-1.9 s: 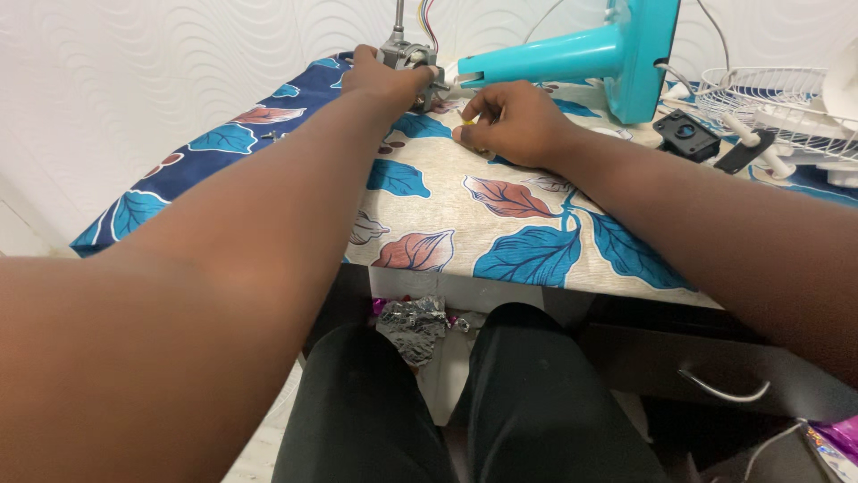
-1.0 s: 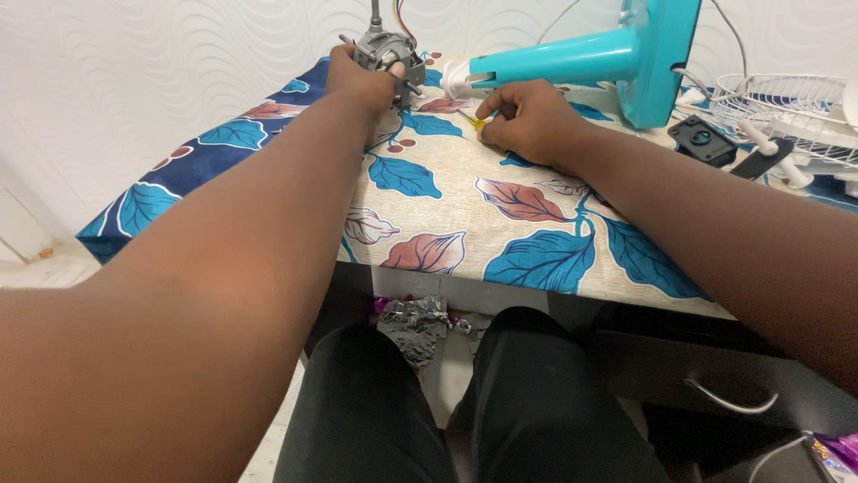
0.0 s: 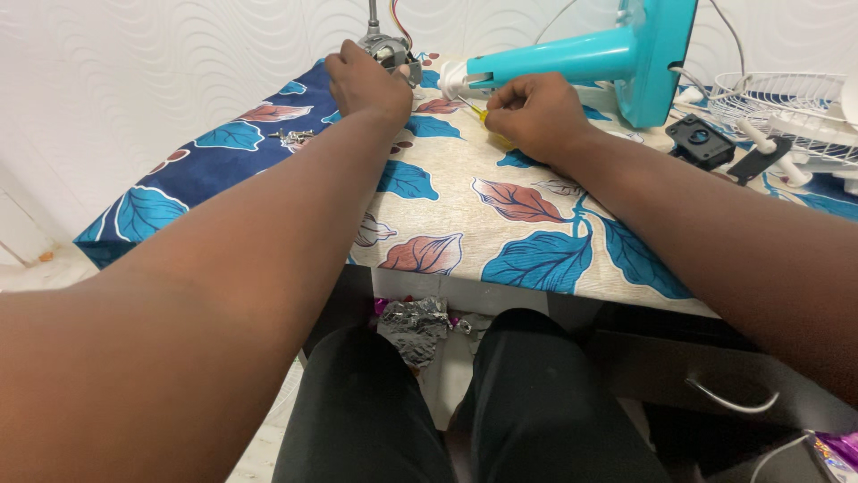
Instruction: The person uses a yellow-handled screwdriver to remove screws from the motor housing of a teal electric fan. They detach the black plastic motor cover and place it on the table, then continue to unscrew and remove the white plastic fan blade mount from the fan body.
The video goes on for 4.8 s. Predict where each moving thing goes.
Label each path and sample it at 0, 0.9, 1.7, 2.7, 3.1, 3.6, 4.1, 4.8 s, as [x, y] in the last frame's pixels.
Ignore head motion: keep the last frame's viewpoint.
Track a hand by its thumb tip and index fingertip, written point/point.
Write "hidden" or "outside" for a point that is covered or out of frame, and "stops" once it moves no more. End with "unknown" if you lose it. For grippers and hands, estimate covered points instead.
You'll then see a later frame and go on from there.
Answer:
grey metal fan motor: [389, 56] [373, 69] stops
yellow-handled screwdriver: [483, 115] [516, 77] [569, 62] [570, 42] [543, 79] [536, 88] [515, 134] [515, 134]
teal fan stand: [617, 55] [615, 49] [638, 49] [597, 40] [599, 38] [599, 39] stops
white wing knob bolt: hidden hidden hidden [500, 65] [500, 65] [500, 65] [499, 64] [513, 52]
left hand: [402, 72]/[351, 49] [469, 87]/[448, 56] [492, 86]/[458, 54] [466, 36]/[436, 83] [463, 38]/[433, 78] [459, 37]/[428, 58] [426, 17]/[444, 67] [485, 63]/[452, 49]
right hand: [491, 121]/[495, 109] [523, 79]/[523, 104] [550, 69]/[558, 74] [551, 49]/[544, 57] [531, 97]/[537, 81] [522, 109]/[526, 95] [491, 86]/[516, 66] [505, 67]/[521, 57]

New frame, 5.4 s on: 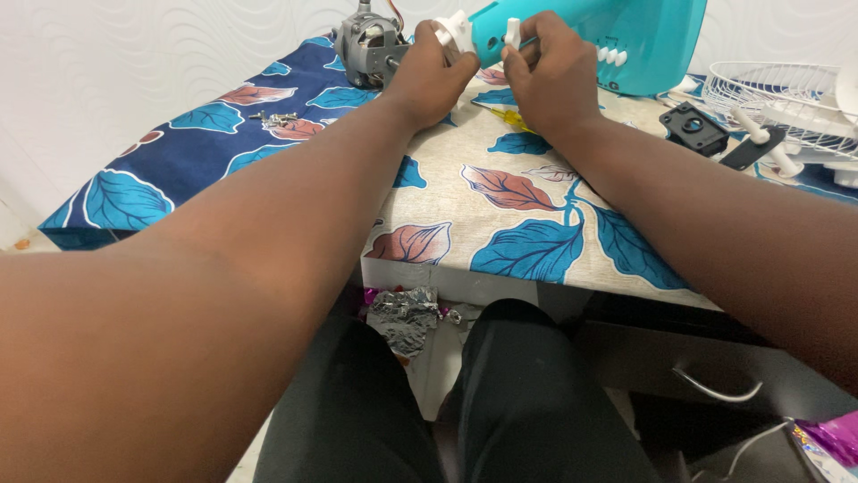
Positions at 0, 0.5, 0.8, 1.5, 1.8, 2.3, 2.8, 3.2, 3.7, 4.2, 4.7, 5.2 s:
right hand: [507, 50]/[520, 39] [502, 54]/[520, 42] [499, 61]/[517, 35] [498, 36]/[523, 70] [503, 29]/[513, 77] [499, 55]/[522, 34] [531, 51]/[515, 34] [495, 42]/[522, 65] [495, 43]/[523, 67] [508, 57]/[516, 39] [502, 29]/[508, 79] [509, 29]/[514, 79]

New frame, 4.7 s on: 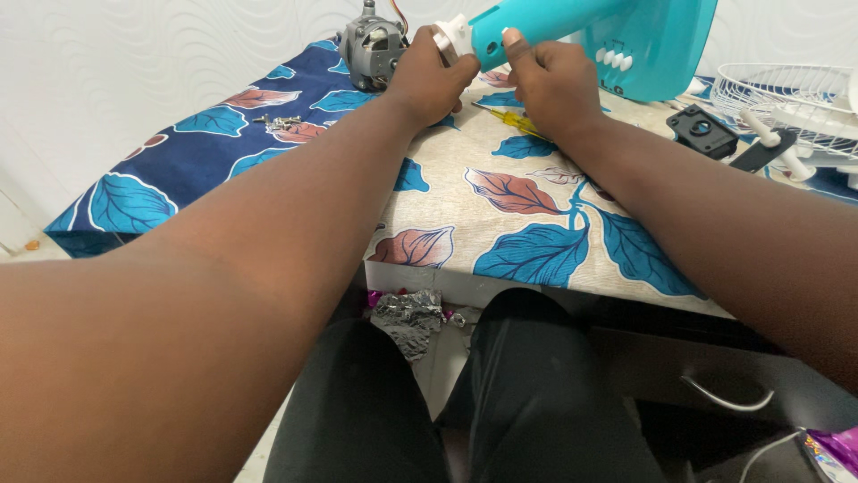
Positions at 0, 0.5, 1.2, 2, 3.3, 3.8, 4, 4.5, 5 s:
right hand: [508, 36]/[514, 85] [515, 35]/[519, 84] [518, 59]/[515, 38] [497, 69]/[516, 31] [496, 70]/[518, 30] [504, 52]/[528, 55] [498, 61]/[524, 58] [505, 50]/[532, 44] [509, 69]/[522, 30]

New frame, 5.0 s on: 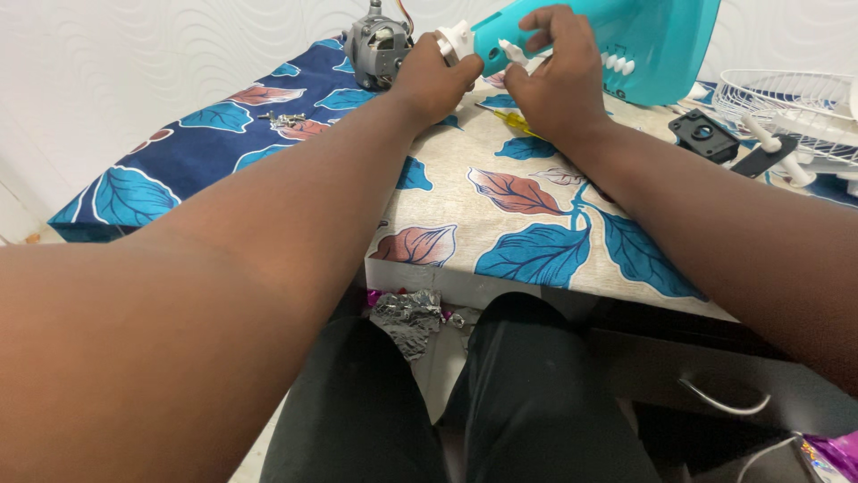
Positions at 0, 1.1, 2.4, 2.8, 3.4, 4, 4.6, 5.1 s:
white wing knob bolt: [512, 52] [518, 55] [529, 47] [553, 46] [578, 75] [574, 94] stops
left hand: [476, 64]/[452, 53] [478, 66]/[453, 52] [476, 64]/[452, 53] [476, 65]/[453, 53] [477, 68]/[454, 55] [467, 79]/[451, 50] [575, 60]/[562, 58] [576, 100]/[565, 98]
right hand: [514, 70]/[528, 31] [505, 63]/[513, 43] [522, 60]/[534, 42] [542, 62]/[564, 37] [577, 70]/[589, 70] [587, 84]/[587, 90] [589, 90]/[591, 89] [593, 94]/[595, 92]

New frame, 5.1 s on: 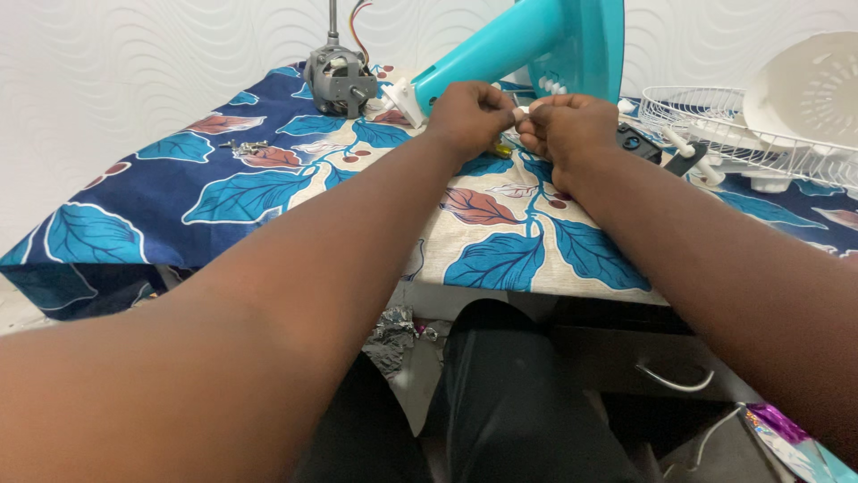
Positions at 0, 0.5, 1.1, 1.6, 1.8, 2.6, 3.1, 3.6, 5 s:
white wing knob bolt: [521, 113] [550, 120] [620, 148] [674, 173] [684, 178] [692, 184] [689, 184] [691, 184] [593, 137]
left hand: [519, 115]/[510, 113] [542, 125]/[533, 114] [604, 158]/[598, 146] [657, 181]/[645, 175] [665, 184]/[660, 177] [668, 187]/[664, 178] [666, 189]/[659, 179] [669, 190]/[660, 181] [492, 82]/[484, 76]
right hand: [534, 109]/[536, 107] [569, 122]/[569, 124] [633, 152]/[631, 155] [689, 171]/[689, 173] [698, 177]/[697, 180] [706, 191]/[701, 190] [703, 193]/[694, 197] [702, 198]/[698, 201] [604, 156]/[618, 165]

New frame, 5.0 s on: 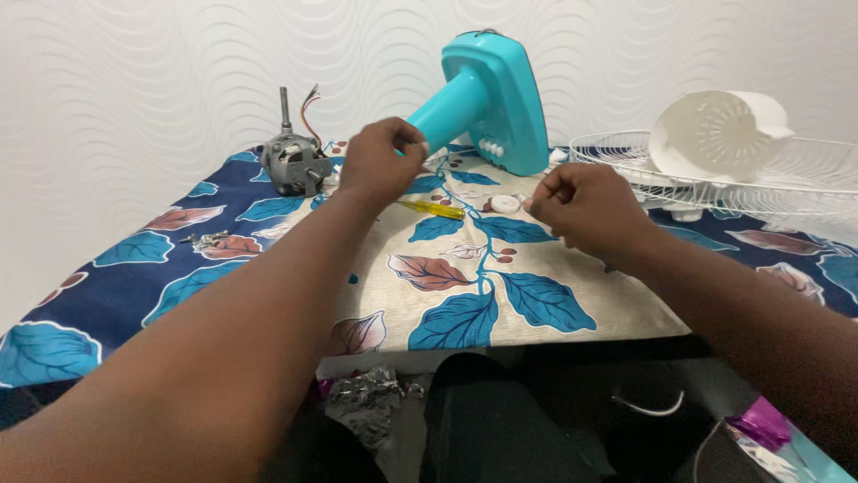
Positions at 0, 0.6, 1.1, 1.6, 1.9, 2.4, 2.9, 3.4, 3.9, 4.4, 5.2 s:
yellow-handled screwdriver: [430, 208] [416, 205] [413, 183] [414, 179] [412, 177] [406, 164] [404, 165] [413, 173] [401, 166] [407, 174] [412, 176]
teal fan stand: [466, 102] [459, 96] [465, 94] [462, 92] [459, 93] [447, 90] [441, 88] [443, 92] stops
left hand: [423, 149]/[416, 143] [380, 182]/[355, 143] [369, 184]/[353, 156] [387, 180]/[357, 152] [388, 177]/[358, 149] [391, 178]/[352, 149] [389, 189]/[355, 154] [389, 185]/[355, 155] [386, 185]/[357, 148] [381, 180]/[363, 160] [379, 179]/[368, 161]
right hand: [529, 207]/[544, 212] [433, 219]/[444, 201] [431, 191]/[436, 195] [430, 177]/[431, 195] [426, 177]/[435, 192] [416, 149]/[420, 190] [408, 167]/[432, 181] [420, 178]/[424, 178] [409, 163]/[416, 174] [419, 168]/[427, 185] [404, 176]/[413, 174]

